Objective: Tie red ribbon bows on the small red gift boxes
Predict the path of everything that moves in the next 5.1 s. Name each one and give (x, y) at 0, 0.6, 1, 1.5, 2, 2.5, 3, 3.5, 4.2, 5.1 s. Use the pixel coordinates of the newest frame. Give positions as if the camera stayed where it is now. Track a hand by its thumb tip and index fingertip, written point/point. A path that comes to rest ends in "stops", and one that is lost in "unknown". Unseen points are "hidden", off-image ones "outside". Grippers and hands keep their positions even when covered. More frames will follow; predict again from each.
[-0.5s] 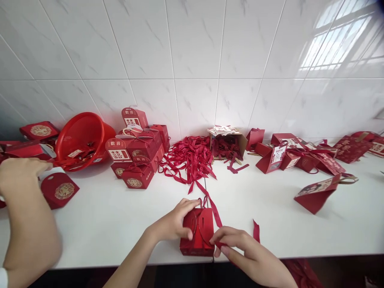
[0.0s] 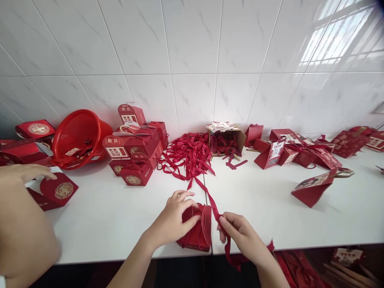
red satin ribbon: (228, 246) (218, 246) (214, 247) (209, 238) (215, 232) (186, 217) (185, 219) (186, 220) (187, 219) (204, 219)
left hand: (197, 215)/(199, 212) (186, 234)/(193, 229) (195, 219)/(202, 220) (189, 213)/(193, 202) (181, 211)/(183, 198) (180, 221)/(181, 199) (182, 227)/(183, 204) (107, 145)/(121, 147) (175, 212)/(184, 214) (174, 211)/(173, 212)
right hand: (219, 217)/(220, 234) (209, 217)/(219, 231) (205, 216)/(213, 229) (203, 212)/(200, 217) (225, 212)/(220, 221) (191, 217)/(194, 227) (190, 219)/(194, 227) (191, 218)/(196, 226) (190, 218)/(194, 226) (220, 214)/(220, 220)

